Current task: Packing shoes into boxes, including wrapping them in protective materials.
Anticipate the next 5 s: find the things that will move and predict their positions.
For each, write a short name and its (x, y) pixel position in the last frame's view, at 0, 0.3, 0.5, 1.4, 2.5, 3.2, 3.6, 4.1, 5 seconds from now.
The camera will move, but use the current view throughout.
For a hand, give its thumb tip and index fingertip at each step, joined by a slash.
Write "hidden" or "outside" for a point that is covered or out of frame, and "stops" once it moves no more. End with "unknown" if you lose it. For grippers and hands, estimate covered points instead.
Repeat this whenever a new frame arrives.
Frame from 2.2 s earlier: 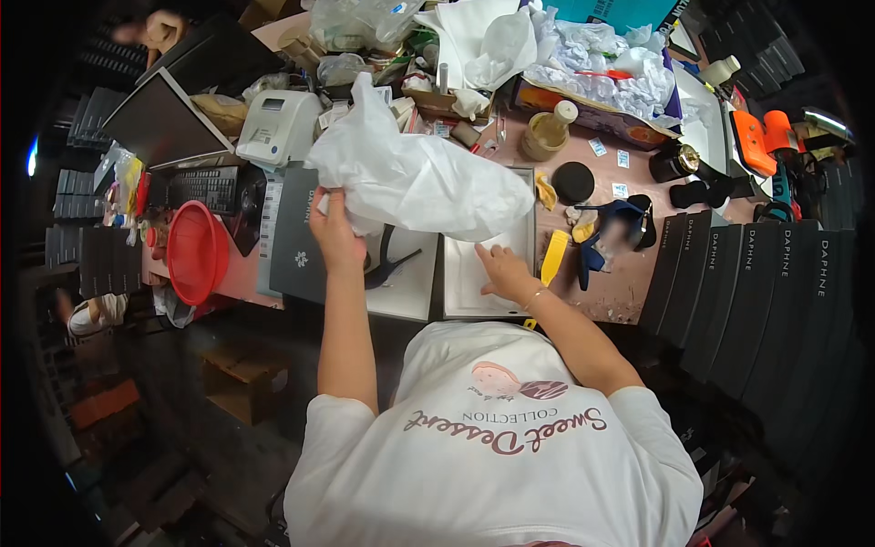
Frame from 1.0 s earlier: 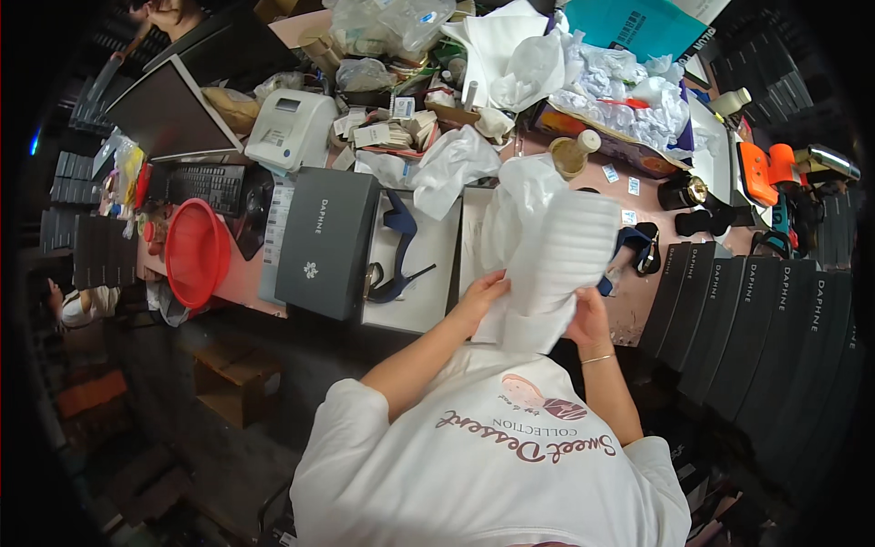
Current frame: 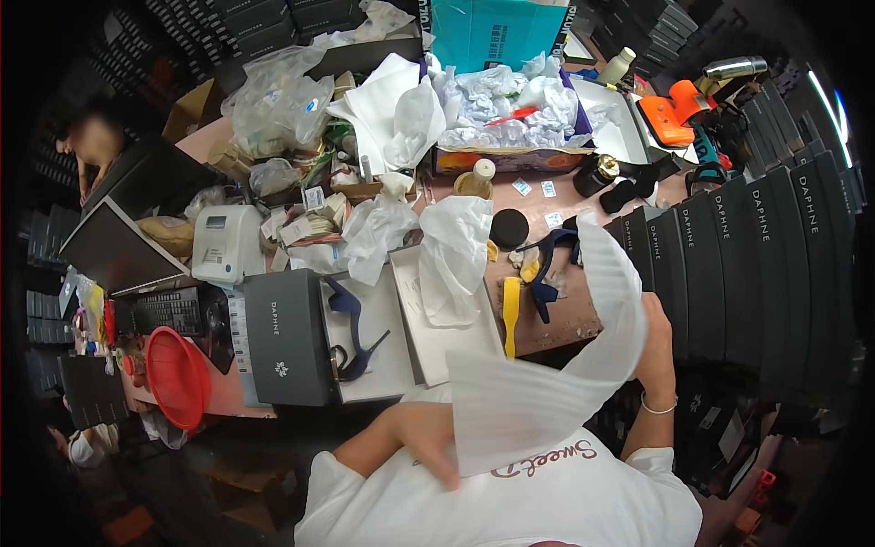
white fabric shoe bag: (454, 253) (454, 253) (454, 253) (474, 197) (461, 289) (480, 303) (483, 301) (462, 316) (468, 332)
ribbed white foam sheet: (574, 376) (495, 302) (451, 314) (423, 333) (433, 317) (444, 330) (463, 314) (467, 334) (466, 342)
left hand: (469, 474)/(505, 437) (387, 340)/(398, 345) (330, 355)/(335, 358) (316, 333)/(319, 341) (403, 306)/(378, 284) (418, 316)/(427, 307) (457, 329)/(433, 298) (455, 342)/(446, 331) (459, 347)/(442, 329)
right hand: (621, 323)/(627, 298) (535, 306)/(543, 287) (464, 345)/(460, 309) (461, 244)/(461, 226) (441, 358)/(447, 338) (496, 304)/(502, 283) (499, 322)/(499, 308) (452, 153)/(452, 152) (452, 138)/(448, 132)

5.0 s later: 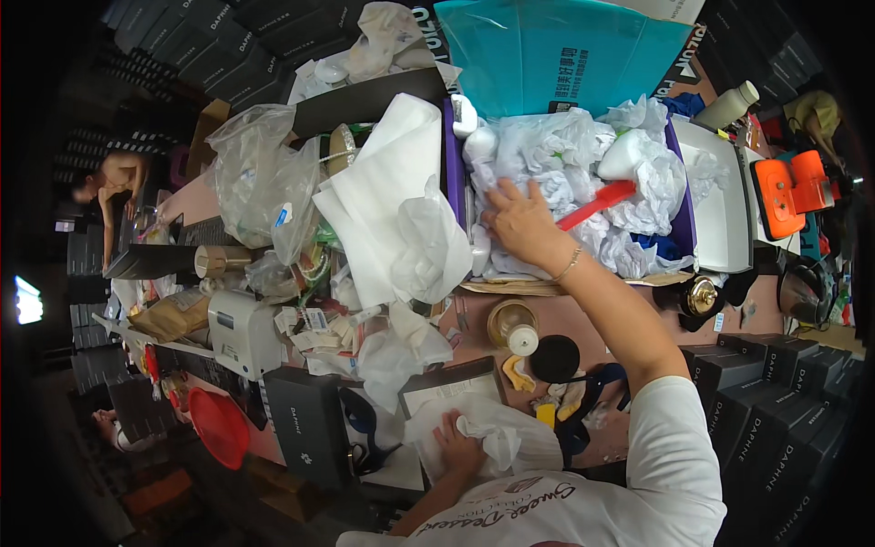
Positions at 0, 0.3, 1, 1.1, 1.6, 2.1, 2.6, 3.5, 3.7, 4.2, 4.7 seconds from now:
white fabric shoe bag: (492, 438) (495, 436) (490, 429) (490, 431) (482, 432) (476, 428) (475, 428) (490, 436) stops
ribbed white foam sheet: (489, 443) (491, 442) (484, 434) (480, 438) (470, 439) (469, 435) (468, 436) (496, 444) stops
red plastic brush: (596, 205) (596, 205) (596, 205) (596, 205) (596, 205) (522, 231) (573, 228) stops
heap of crumpled white tissue: (574, 191) (573, 189) (575, 186) (570, 184) (558, 186) (558, 183) (568, 185) stops
thin translucent white wrapper: (429, 249) (429, 249) (429, 249) (429, 249) (429, 249) (429, 249) (429, 249) (432, 230) (435, 224) (423, 233) (408, 231)
left hand: (484, 440)/(471, 419) (486, 440)/(473, 417) (486, 436)/(471, 412) (487, 436)/(470, 412) (485, 436)/(468, 415) (480, 430)/(459, 403) (479, 431)/(457, 405) (459, 445)/(447, 416) (426, 335)/(413, 290) (437, 242)/(423, 253) (419, 227)/(424, 238)
right hand: (496, 226)/(491, 214) (537, 220)/(531, 201) (548, 237)/(534, 210) (542, 234)/(529, 206) (606, 198)/(646, 161) (539, 204)/(547, 173) (577, 218)/(593, 184) (431, 289)/(432, 283) (430, 277)/(432, 273) (617, 302)/(614, 292) (556, 274)/(556, 262)

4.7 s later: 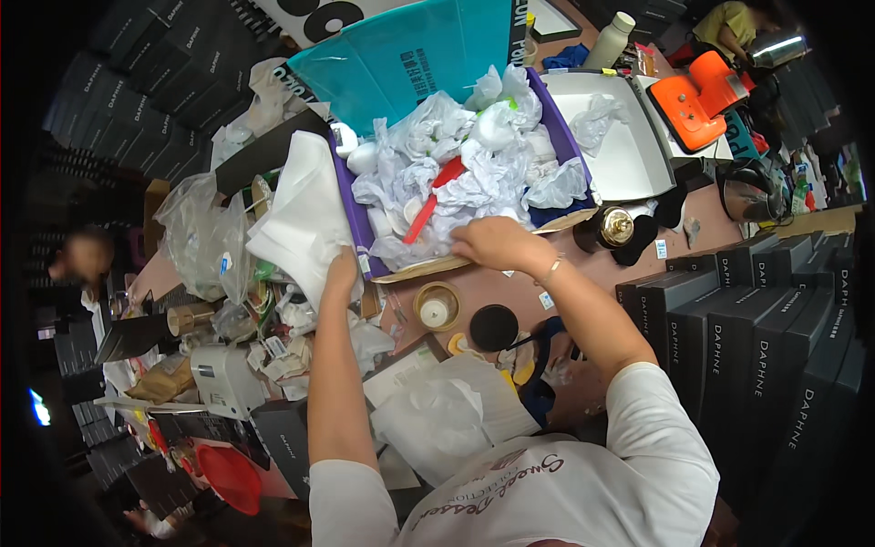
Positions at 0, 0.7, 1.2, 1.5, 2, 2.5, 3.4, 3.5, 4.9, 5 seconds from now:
large white tissue paper sheet: hidden hidden hidden hidden hidden hidden (430, 123) (423, 127) (405, 444) (394, 447)
thin translucent white wrapper: (336, 254) (338, 255) (340, 254) (339, 255) (340, 250) (340, 251) (337, 252) (336, 255) (328, 271) (328, 271)
left hand: (344, 248)/(353, 256) (356, 257)/(354, 249) (357, 253)/(355, 249) (356, 247)/(360, 254) (359, 247)/(362, 255) (360, 248)/(361, 252) (361, 256)/(356, 263) (362, 262)/(354, 265) (382, 465)/(403, 431) (379, 450)/(395, 429)
right hand: (461, 251)/(462, 241) (498, 168)/(499, 152) (476, 215)/(463, 192) (458, 244)/(468, 214) (446, 224)/(460, 211) (454, 239)/(453, 221) (421, 137)/(418, 117) (414, 141)/(411, 121) (438, 456)/(444, 424) (443, 467)/(444, 442)

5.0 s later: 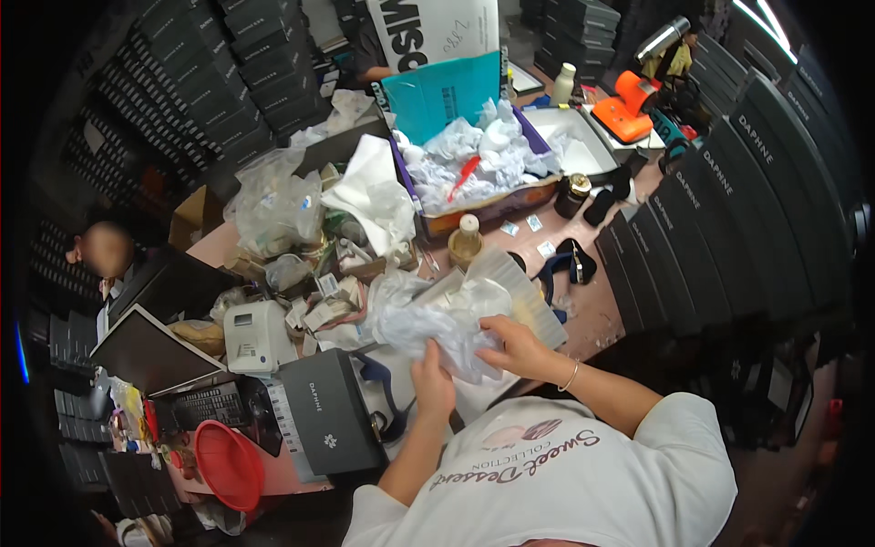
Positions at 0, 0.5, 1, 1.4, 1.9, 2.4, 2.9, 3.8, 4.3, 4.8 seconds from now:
large white tissue paper sheet: (435, 338) (443, 341) (442, 321) (467, 323) (442, 359) (352, 389) (445, 349) (475, 376) (474, 364) (475, 336)
small white tissue paper piece: hidden hidden hidden hidden (411, 303) (431, 268) hidden hidden hidden hidden
crumpled translucent wrapping paper: (561, 141) (561, 141) (561, 141) (561, 141) (561, 141) (561, 141) (561, 141) (560, 141) (475, 132) (465, 141)
left hand: (422, 339)/(434, 329) (355, 339)/(356, 322) (393, 325)/(399, 303) (452, 344)/(453, 334) (416, 353)/(401, 348) (308, 400)/(314, 378) (420, 351)/(427, 349) (451, 375)/(448, 371) (447, 373)/(444, 369) (449, 347)/(447, 346)
right hand: (481, 350)/(480, 325) (569, 349)/(560, 345) (514, 341)/(491, 297) (501, 331)/(499, 323) (474, 348)/(452, 319) (477, 313)/(461, 294) (504, 380)/(496, 379) (560, 162)/(551, 152) (493, 163)/(480, 152) (444, 175)/(447, 178)

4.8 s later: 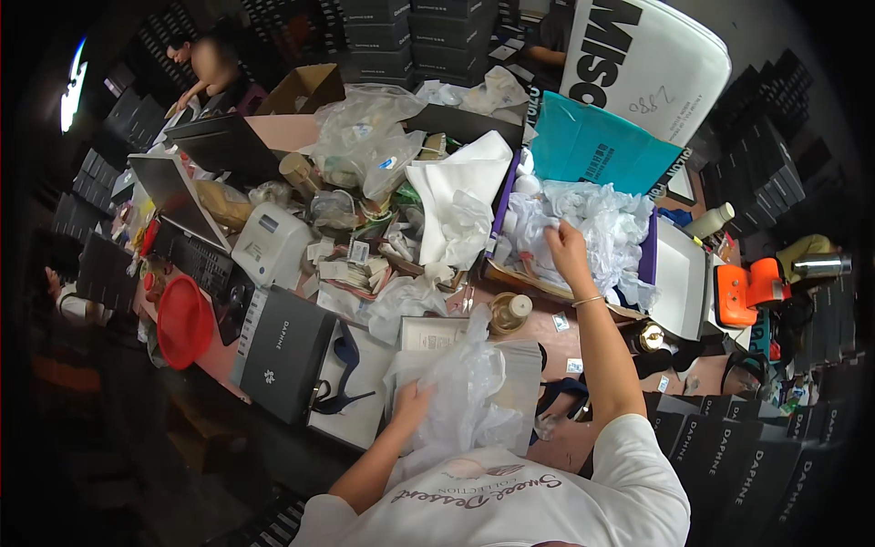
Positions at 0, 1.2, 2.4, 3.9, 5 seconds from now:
large white tissue paper sheet: (458, 390) (459, 406) (472, 398) (483, 431) (481, 414)
crumpled translucent wrapping paper: (591, 219) (609, 229) stops
left hand: (429, 383)/(429, 377) (436, 393)/(452, 378) (436, 404)/(442, 383) (448, 421)/(473, 386) (464, 433)/(470, 406)
right hand: (546, 232)/(547, 237) (460, 404)/(465, 392) (495, 386)/(499, 371) (491, 435)/(489, 407) (500, 429)/(488, 415)

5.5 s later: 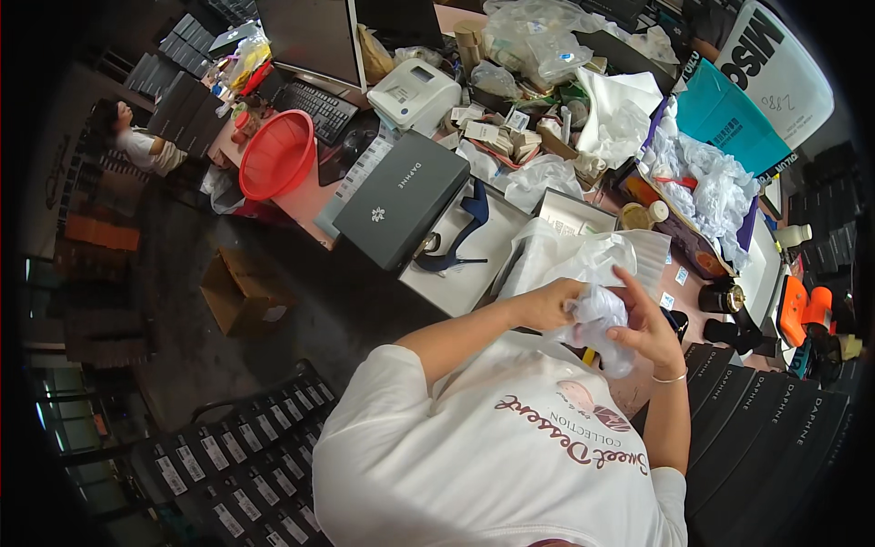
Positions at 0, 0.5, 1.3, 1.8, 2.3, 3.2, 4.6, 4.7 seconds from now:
navy high-heeled shoe: (462, 230) (462, 230) (462, 230) (462, 230) (462, 230) (476, 234) (549, 296) (550, 295)
large white tissue paper sheet: (599, 321) (598, 299) (589, 292) (614, 318) (586, 314) (597, 357) hidden hidden
left hand: (581, 326)/(609, 302) (582, 285)/(611, 264) (578, 262)/(587, 267) (594, 292)/(608, 296) (588, 279)/(600, 276) (465, 233)/(472, 232) (531, 259)/(548, 283) (530, 258)/(548, 283)
right hand: (609, 334)/(614, 279) (601, 320)/(610, 280) (590, 339)/(593, 315) (611, 323)/(645, 290) (583, 326)/(609, 278) (598, 365)/(603, 337) (511, 369)/(535, 338) (508, 368)/(530, 340)

